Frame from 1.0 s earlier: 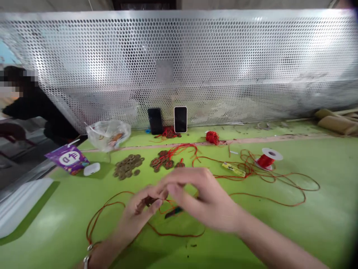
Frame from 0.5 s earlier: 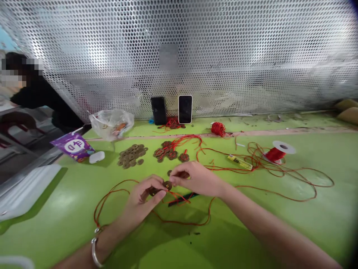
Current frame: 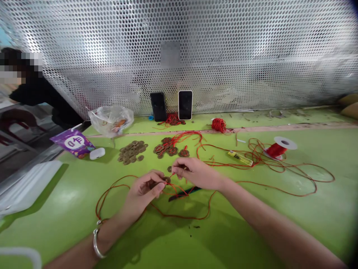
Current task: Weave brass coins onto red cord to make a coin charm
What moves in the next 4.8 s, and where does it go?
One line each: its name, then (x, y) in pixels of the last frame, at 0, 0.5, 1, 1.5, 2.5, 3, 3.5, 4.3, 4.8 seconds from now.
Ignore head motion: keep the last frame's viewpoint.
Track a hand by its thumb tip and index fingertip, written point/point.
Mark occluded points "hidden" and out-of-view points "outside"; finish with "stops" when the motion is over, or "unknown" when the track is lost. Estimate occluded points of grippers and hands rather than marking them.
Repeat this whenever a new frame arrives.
red weaving cord: (175, 188) (182, 160) (186, 162) (176, 184) (175, 186) (172, 180) (171, 180) (177, 183) (176, 177)
left hand: (166, 183)/(163, 189) (163, 178)/(157, 189) (167, 183)/(163, 189) (168, 183)/(165, 187) (169, 183)/(167, 187) (168, 183)/(165, 187) (168, 181)/(167, 184) stops
right hand: (172, 170)/(174, 176) (213, 121)/(215, 129) (235, 115)/(232, 121) (173, 177)/(176, 184) (170, 181)/(171, 181) (169, 184)/(170, 181) (171, 173)/(172, 177) (172, 176)/(173, 179) (173, 181)/(165, 171)

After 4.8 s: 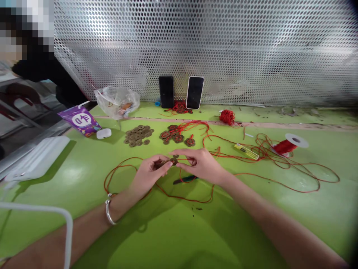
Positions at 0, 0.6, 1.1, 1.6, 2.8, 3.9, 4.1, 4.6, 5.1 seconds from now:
brass coin charm: (166, 163) (165, 164) (165, 162) (158, 155) (167, 170) (174, 175) stops
red weaving cord: (182, 161) (183, 164) (183, 162) (175, 166) (188, 166) (190, 176) stops
left hand: (174, 164)/(171, 167) (175, 164)/(171, 168) (174, 164)/(171, 168) (166, 155)/(161, 159) (174, 171)/(171, 174) (179, 176)/(175, 179) stops
right hand: (178, 165)/(170, 155) (177, 167)/(172, 160) (177, 165)/(171, 159) (177, 171)/(167, 159) (195, 155)/(190, 155) (185, 172)/(183, 174) stops

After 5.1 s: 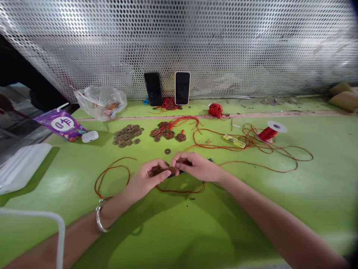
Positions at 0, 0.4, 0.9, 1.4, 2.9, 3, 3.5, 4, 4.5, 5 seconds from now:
brass coin charm: (165, 170) (165, 171) (165, 170) (161, 170) (159, 167) (159, 166) (159, 168) stops
red weaving cord: (180, 169) (180, 165) (180, 164) (178, 165) (188, 150) (187, 150) (177, 164) (179, 163) (180, 164) (176, 165)
left hand: (172, 172)/(165, 176) (172, 172)/(166, 176) (172, 171)/(166, 176) (172, 170)/(167, 174) (167, 167)/(160, 173) (167, 167)/(160, 173) (167, 168)/(162, 173) (166, 168)/(167, 162) (169, 173)/(169, 168) (171, 171)/(169, 162)
right hand: (175, 166)/(173, 169) (175, 168)/(174, 168) (175, 168)/(172, 170) (175, 171)/(166, 167) (234, 119)/(236, 121) (236, 118)/(237, 121) (171, 170)/(165, 160) (172, 165)/(171, 169) (173, 166)/(172, 170) (178, 166)/(175, 165)

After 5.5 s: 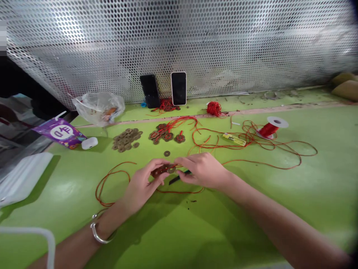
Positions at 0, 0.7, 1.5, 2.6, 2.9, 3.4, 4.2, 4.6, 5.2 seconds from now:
brass coin charm: (163, 170) (162, 170) (164, 172) (164, 175) (163, 178) (164, 181) (162, 180) (163, 169) (169, 161)
red weaving cord: (180, 166) (181, 164) (183, 165) (178, 172) (176, 178) (176, 180) (179, 176) (183, 164) (189, 155)
left hand: (168, 172)/(169, 166) (169, 174)/(168, 164) (170, 178)/(167, 167) (170, 175)/(169, 175) (172, 178)/(166, 183) (175, 180)/(166, 184) (170, 180)/(165, 186) (167, 173)/(166, 168) (160, 163)/(161, 162)
right hand: (178, 171)/(176, 165) (174, 172)/(171, 160) (175, 174)/(173, 165) (171, 178)/(168, 168) (184, 169)/(166, 171) (182, 171)/(172, 176) (177, 178)/(175, 180) (178, 168)/(177, 168) (181, 159)/(183, 160)

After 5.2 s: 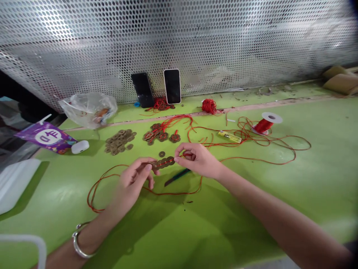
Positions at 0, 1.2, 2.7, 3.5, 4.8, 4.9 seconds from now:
brass coin charm: (163, 163) (159, 170) (156, 172) (156, 172) (155, 182) (156, 183)
red weaving cord: (183, 155) (179, 161) (177, 162) (178, 162) (176, 171) (177, 171)
left hand: (153, 165)/(155, 164) (161, 174)/(156, 163) (159, 175)/(161, 167) (161, 176)/(159, 170) (162, 181)/(160, 178) (163, 182)/(161, 178)
right hand: (175, 160)/(177, 161) (168, 168)/(171, 168) (165, 169)/(169, 171) (166, 170)/(169, 170) (164, 179)/(165, 180) (164, 182)/(166, 182)

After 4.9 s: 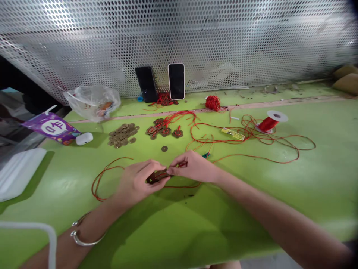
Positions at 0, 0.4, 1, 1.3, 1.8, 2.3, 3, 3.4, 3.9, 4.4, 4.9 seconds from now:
brass coin charm: (158, 176) (157, 176) (163, 157) (163, 158) (162, 162) (158, 169) (162, 173) (160, 175) (162, 169) (165, 163) (166, 164)
red weaving cord: (178, 166) (179, 165) (183, 152) (184, 152) (184, 154) (180, 160) (180, 165) (179, 169) (183, 159) (188, 152) (187, 152)
left hand: (164, 175)/(163, 172) (165, 176)/(164, 172) (158, 160)/(158, 157) (156, 161)/(158, 158) (166, 172)/(164, 154) (165, 173)/(165, 165) (164, 172)/(164, 181) (166, 176)/(164, 185) (164, 171)/(165, 178) (164, 167)/(158, 181) (165, 176)/(160, 162)
right hand: (166, 175)/(167, 176) (168, 172)/(168, 174) (174, 155)/(176, 158) (174, 157)/(176, 160) (173, 160)/(175, 162) (170, 164)/(172, 168) (171, 168)/(172, 171) (170, 174)/(168, 175) (175, 162)/(174, 165) (178, 156)/(180, 159) (177, 157)/(179, 160)

